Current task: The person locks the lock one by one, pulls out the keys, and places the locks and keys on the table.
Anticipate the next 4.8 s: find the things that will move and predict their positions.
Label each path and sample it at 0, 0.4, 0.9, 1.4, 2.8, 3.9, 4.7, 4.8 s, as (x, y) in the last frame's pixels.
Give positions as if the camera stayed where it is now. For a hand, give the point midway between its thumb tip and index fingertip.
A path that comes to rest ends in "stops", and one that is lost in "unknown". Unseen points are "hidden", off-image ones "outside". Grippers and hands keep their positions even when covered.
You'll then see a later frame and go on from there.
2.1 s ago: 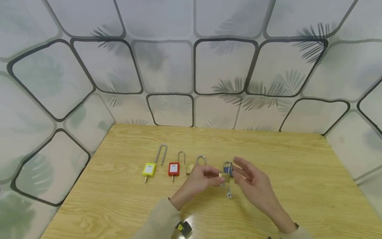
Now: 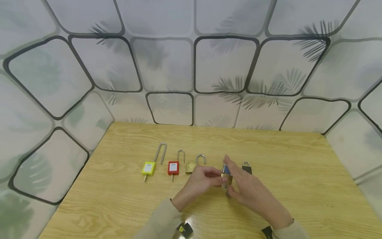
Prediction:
small brass padlock: (227, 179) (226, 179) (226, 178) (225, 178) (220, 170) stops
small silver key: (226, 189) (225, 188) (225, 188) (225, 188) (222, 178) stops
left hand: (226, 177) (226, 178) (227, 180) (227, 180) (220, 170) stops
right hand: (227, 171) (227, 172) (226, 174) (226, 175) (221, 183) stops

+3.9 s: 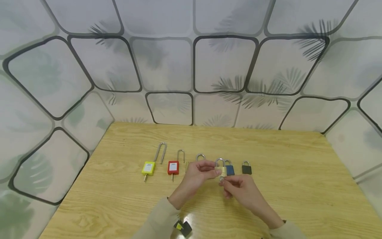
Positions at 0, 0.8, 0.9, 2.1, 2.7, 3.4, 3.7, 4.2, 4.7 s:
small brass padlock: (221, 171) (222, 171) (222, 171) (221, 171) (222, 171) (209, 156) (209, 158) (205, 159) (204, 160)
small silver key: (221, 179) (221, 179) (221, 180) (219, 180) (220, 181) (218, 187) (218, 186) (216, 189) (215, 188)
left hand: (219, 169) (219, 168) (219, 168) (218, 169) (219, 169) (208, 156) (206, 155) (202, 156) (202, 158)
right hand: (221, 184) (220, 184) (220, 183) (218, 181) (219, 184) (218, 194) (217, 194) (220, 197) (218, 193)

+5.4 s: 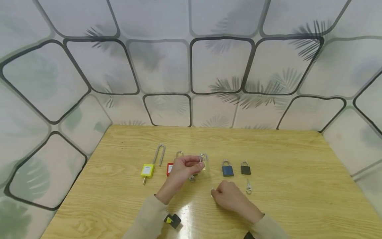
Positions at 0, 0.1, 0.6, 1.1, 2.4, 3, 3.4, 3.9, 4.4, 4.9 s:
small brass padlock: (204, 165) (204, 166) (213, 172) stops
large brass padlock: (196, 173) (196, 173) (196, 173) (196, 173) (194, 167) (194, 167) (192, 164) (193, 164) (195, 162) (205, 167)
large silver key with ring: (192, 179) (192, 179) hidden hidden hidden hidden hidden hidden (193, 173) (204, 178)
left hand: (203, 163) (205, 165) (211, 170) (212, 170) (192, 173) (195, 174) (192, 169) (191, 167) (194, 162) (203, 169)
right hand: (216, 195) (218, 193) (236, 179) (239, 181) (235, 184) (235, 185) (236, 183) (237, 183) (236, 167) (230, 162)

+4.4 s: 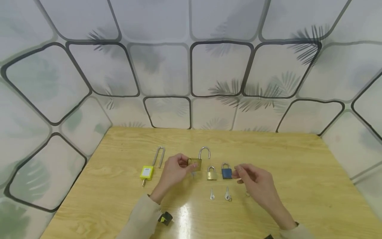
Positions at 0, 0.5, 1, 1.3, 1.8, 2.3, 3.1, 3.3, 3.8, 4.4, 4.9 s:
large brass padlock: (195, 164) (205, 169) (209, 173) (214, 176) (219, 179) (220, 177) stops
large silver key with ring: (193, 175) (203, 180) (208, 184) (212, 188) (217, 190) stops
left hand: (194, 164) (203, 171) (208, 174) (212, 177) (218, 180) stops
right hand: (235, 169) (229, 164) (229, 163) (229, 162) (226, 159) (224, 159) (222, 168) (223, 168) (222, 171) stops

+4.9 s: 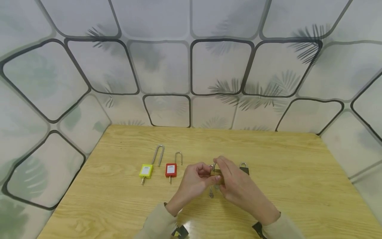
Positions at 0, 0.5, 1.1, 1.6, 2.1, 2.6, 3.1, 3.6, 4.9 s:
large brass padlock: (217, 174) (217, 174) (214, 173) (211, 170) (212, 170) (211, 169) (208, 164) (196, 158) (188, 160)
large silver key with ring: (217, 187) (216, 188) (214, 185) (212, 182) (212, 182) (211, 182) (211, 184) (205, 190) (196, 193)
left hand: (218, 176) (218, 178) (213, 174) (209, 170) (209, 169) (209, 167) (204, 162) (193, 157) (184, 160)
right hand: (219, 171) (219, 173) (221, 170) (217, 184) (211, 184) (211, 184) (210, 187) (206, 197) (200, 194)

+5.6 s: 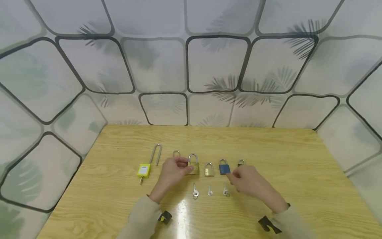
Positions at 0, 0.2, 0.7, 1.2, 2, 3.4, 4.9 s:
red padlock with key: (176, 154) (176, 154) (176, 154) (176, 154) (172, 171) (168, 170) (202, 166)
left hand: (191, 165) (192, 165) (191, 169) (192, 168) (168, 169) (166, 166) (197, 164)
right hand: (230, 181) (236, 180) (240, 182) (238, 183) (244, 185) (244, 189) (230, 162)

